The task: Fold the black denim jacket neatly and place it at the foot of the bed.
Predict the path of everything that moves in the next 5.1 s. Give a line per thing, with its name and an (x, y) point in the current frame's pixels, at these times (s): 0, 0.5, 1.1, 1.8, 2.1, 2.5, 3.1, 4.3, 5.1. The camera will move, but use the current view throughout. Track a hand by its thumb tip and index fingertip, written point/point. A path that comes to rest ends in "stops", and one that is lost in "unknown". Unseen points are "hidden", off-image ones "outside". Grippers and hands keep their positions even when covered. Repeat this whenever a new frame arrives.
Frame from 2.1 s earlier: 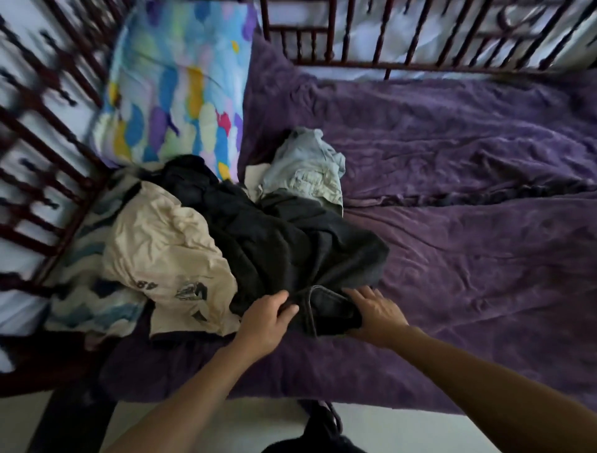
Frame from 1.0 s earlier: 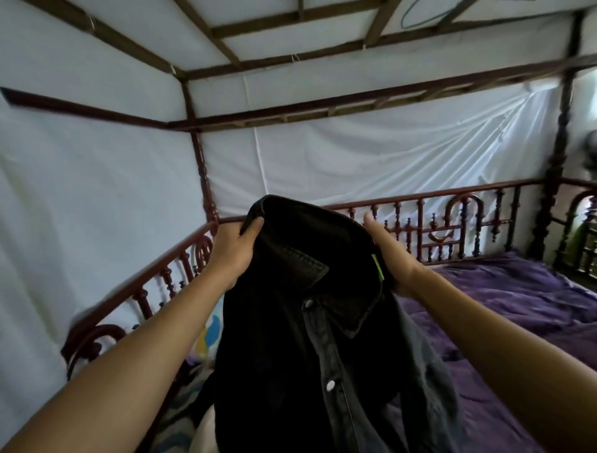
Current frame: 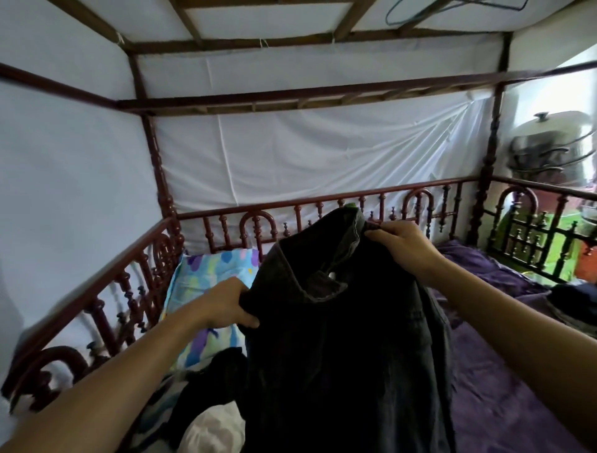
black denim jacket: (345, 350) (349, 378) (357, 351) (501, 350) (523, 347) (558, 359) (543, 378) (505, 384) (491, 377)
left hand: (255, 326)/(249, 318) (296, 307)/(281, 304) (294, 242)/(285, 243) (460, 256)/(459, 259) (503, 263)/(501, 265) (542, 281)/(540, 283) (530, 349)/(528, 350) (411, 354)/(407, 354) (392, 341)/(387, 348)
right hand: (364, 233)/(371, 247) (426, 305)/(427, 306) (445, 279)/(451, 296) (587, 337)/outside outside outside (596, 370)/(579, 357) (473, 326)/(471, 324) (469, 343)/(457, 329)

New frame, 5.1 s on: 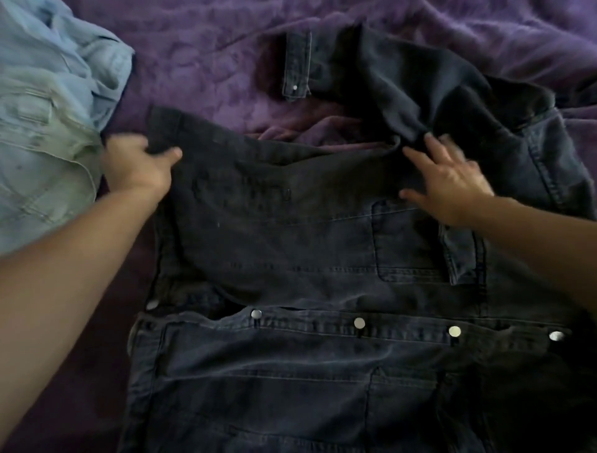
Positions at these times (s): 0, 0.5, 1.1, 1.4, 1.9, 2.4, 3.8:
black denim jacket: (364, 290) (353, 275) (370, 290) (369, 312) (365, 355) (366, 343) (386, 232)
left hand: (183, 148)/(161, 164) (175, 71)/(154, 71) (158, 409)/(139, 398) (144, 436)/(134, 426) outside (158, 375)/(138, 353) (165, 170)/(173, 172)
right hand: (401, 191)/(408, 145) (471, 113)/(477, 109) (393, 421)/(385, 379) outside outside (470, 412)/(489, 396) (500, 234)/(495, 220)

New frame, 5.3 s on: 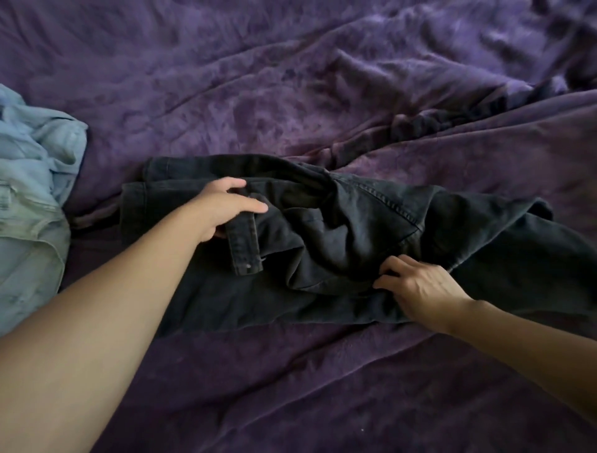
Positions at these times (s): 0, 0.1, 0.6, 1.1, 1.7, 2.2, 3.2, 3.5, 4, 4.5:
black denim jacket: (345, 248) (342, 249) (307, 258) (308, 250) (327, 260) (350, 281) (278, 252) (172, 274) (137, 290) (175, 265)
left hand: (268, 208)/(246, 181) (254, 235)/(231, 197) (156, 229)/(127, 212) (166, 257)/(137, 219) (383, 311)/(393, 268) (357, 264)/(369, 268) (343, 326)/(326, 265) (312, 333)/(283, 291) (95, 318)/(79, 317) (164, 254)/(132, 248)
right hand: (399, 297)/(379, 288) (395, 291)/(377, 283) (318, 255)/(313, 221) (329, 245)/(330, 205) (554, 269)/outside (452, 301)/(459, 240) (405, 239)/(396, 234) (223, 214)/(253, 203) (167, 254)/(153, 246) (230, 243)/(263, 205)

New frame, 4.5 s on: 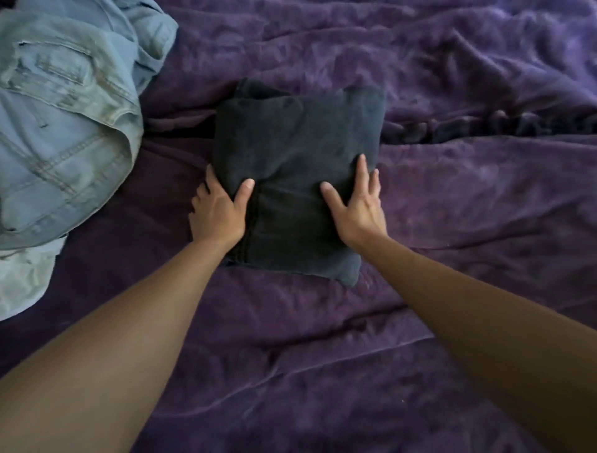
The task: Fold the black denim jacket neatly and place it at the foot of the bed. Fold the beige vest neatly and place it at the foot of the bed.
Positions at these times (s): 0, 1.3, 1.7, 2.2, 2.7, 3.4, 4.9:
black denim jacket: (298, 182) outside outside outside outside stops
left hand: (247, 179)/(206, 166) outside outside outside outside unknown

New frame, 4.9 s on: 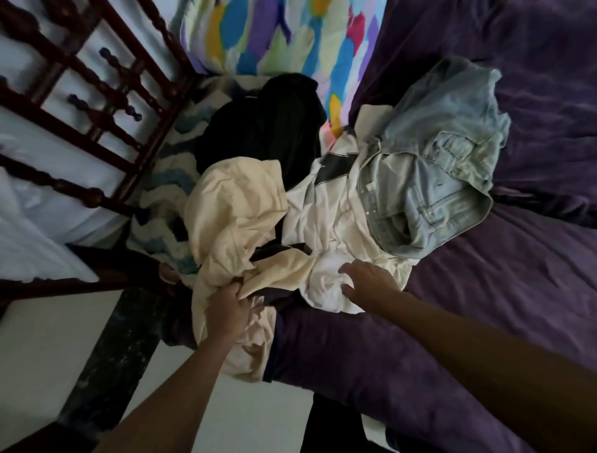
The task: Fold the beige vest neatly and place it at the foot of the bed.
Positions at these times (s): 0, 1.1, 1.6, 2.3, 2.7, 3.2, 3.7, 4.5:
beige printed vest: (238, 252) hidden hidden hidden hidden outside outside outside
left hand: (247, 294)/(248, 294) (416, 269)/(465, 230) unknown

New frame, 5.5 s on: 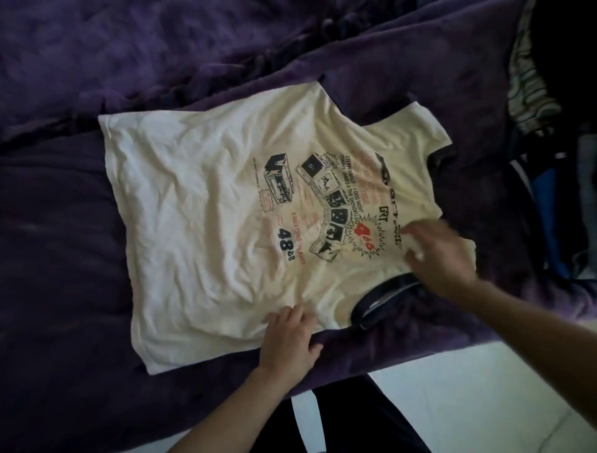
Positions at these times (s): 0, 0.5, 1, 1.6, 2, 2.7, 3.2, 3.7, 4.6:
beige printed vest: (280, 224) (282, 232) (284, 242) (262, 186) (273, 167) (270, 170) (272, 166) (227, 175) (162, 184)
left hand: (321, 344)/(316, 321) (188, 376)/(195, 363) (164, 394)/(158, 388) (70, 201)/(72, 198) (177, 177)/(165, 159) (268, 223)/(263, 206) (270, 234)/(261, 205) (236, 249)/(229, 230) (142, 247)/(148, 233)
right hand: (412, 255)/(404, 230) (371, 329)/(369, 321) (376, 339)/(367, 326) (336, 118)/(346, 123) (327, 131)/(328, 108) (473, 99)/(473, 96) (432, 108)/(438, 114) (260, 169)/(267, 159) (167, 165)/(181, 134)

